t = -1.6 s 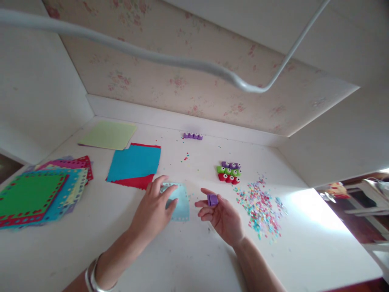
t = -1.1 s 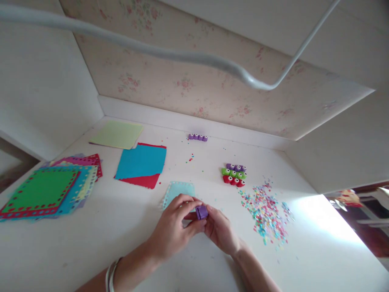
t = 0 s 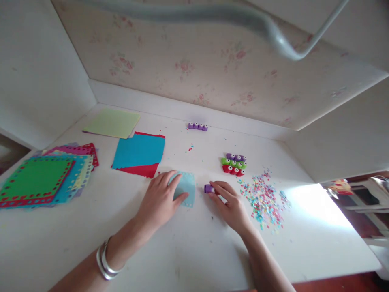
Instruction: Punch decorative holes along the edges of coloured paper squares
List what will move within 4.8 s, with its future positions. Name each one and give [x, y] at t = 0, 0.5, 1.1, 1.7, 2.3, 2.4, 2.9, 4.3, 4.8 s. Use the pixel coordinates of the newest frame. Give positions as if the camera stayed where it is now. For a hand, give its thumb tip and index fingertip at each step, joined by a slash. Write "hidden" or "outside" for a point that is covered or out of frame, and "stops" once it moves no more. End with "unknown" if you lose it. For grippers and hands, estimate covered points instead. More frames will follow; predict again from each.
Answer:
purple craft punch: [209, 189] [205, 191] [206, 191] [207, 191] [203, 193] [203, 193] [202, 196] [201, 196] [200, 194]
left hand: [187, 194]/[185, 177] [181, 190]/[175, 167] [189, 191]/[180, 169] [190, 194]/[182, 170] [187, 195]/[183, 171] [187, 195]/[183, 171] [187, 197]/[186, 170] [191, 196]/[189, 177] [187, 198]/[189, 185]
right hand: [211, 194]/[207, 185] [206, 195]/[204, 185] [208, 196]/[205, 186] [208, 196]/[206, 185] [205, 198]/[202, 188] [205, 198]/[202, 189] [205, 201]/[201, 192] [204, 200]/[200, 192] [207, 191]/[204, 187]

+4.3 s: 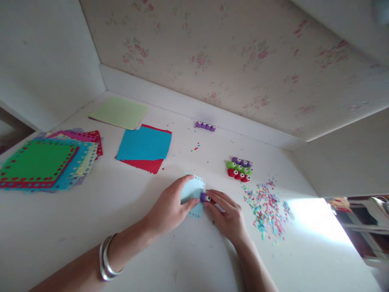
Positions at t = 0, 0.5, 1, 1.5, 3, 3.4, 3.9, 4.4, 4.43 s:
left hand: [196, 198]/[195, 177] [191, 199]/[194, 185] [194, 202]/[195, 189] [194, 203]/[195, 188] [196, 204]/[195, 188] [203, 200]/[202, 193] stops
right hand: [208, 203]/[205, 194] [212, 194]/[209, 189] [206, 195]/[203, 193] [205, 195]/[203, 193] [204, 198]/[203, 197] [204, 195]/[205, 200] [205, 196]/[201, 199] [208, 198]/[205, 202] [208, 198]/[204, 201]

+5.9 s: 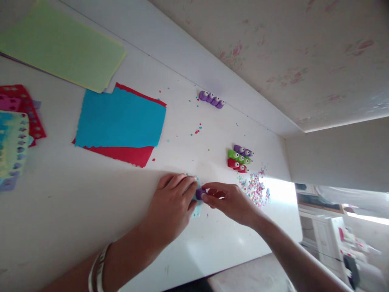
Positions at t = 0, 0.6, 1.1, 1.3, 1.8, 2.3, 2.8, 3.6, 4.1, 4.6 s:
light blue paper square: [193, 196] [192, 195] [193, 196] [193, 196] [190, 192] [193, 196] [194, 199] [190, 207] [193, 203] [194, 174]
purple craft punch: [201, 194] [201, 195] [202, 195] [201, 194] [202, 194] [201, 197] [203, 196] [203, 199] [205, 196] [211, 177]
left hand: [197, 201]/[201, 185] [197, 202]/[202, 186] [198, 203]/[203, 185] [200, 204]/[203, 186] [201, 199]/[203, 195] [200, 203]/[204, 193] [200, 207]/[205, 189] [192, 187]/[193, 180] [191, 188]/[193, 183] [189, 184]/[175, 158]
right hand: [204, 197]/[201, 193] [204, 197]/[202, 197] [204, 199]/[204, 195] [203, 198]/[204, 195] [204, 198]/[204, 200] [203, 201]/[204, 201] [202, 201]/[205, 199] [222, 198]/[215, 190] [202, 201]/[205, 188] [205, 184]/[215, 174]

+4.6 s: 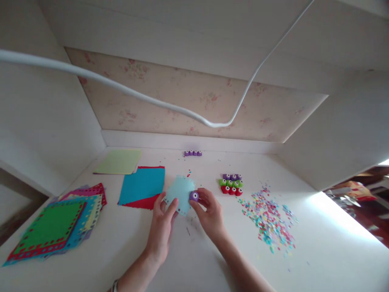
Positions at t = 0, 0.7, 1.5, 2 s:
light blue paper square: [180, 195] [173, 199] [176, 197] [170, 194]
left hand: [175, 198]/[169, 191] [189, 205]/[184, 194] [185, 201]/[182, 194] [179, 198]/[177, 197]
right hand: [192, 203]/[196, 193] [193, 210]/[189, 203] [192, 209]/[192, 198] [198, 204]/[197, 196]

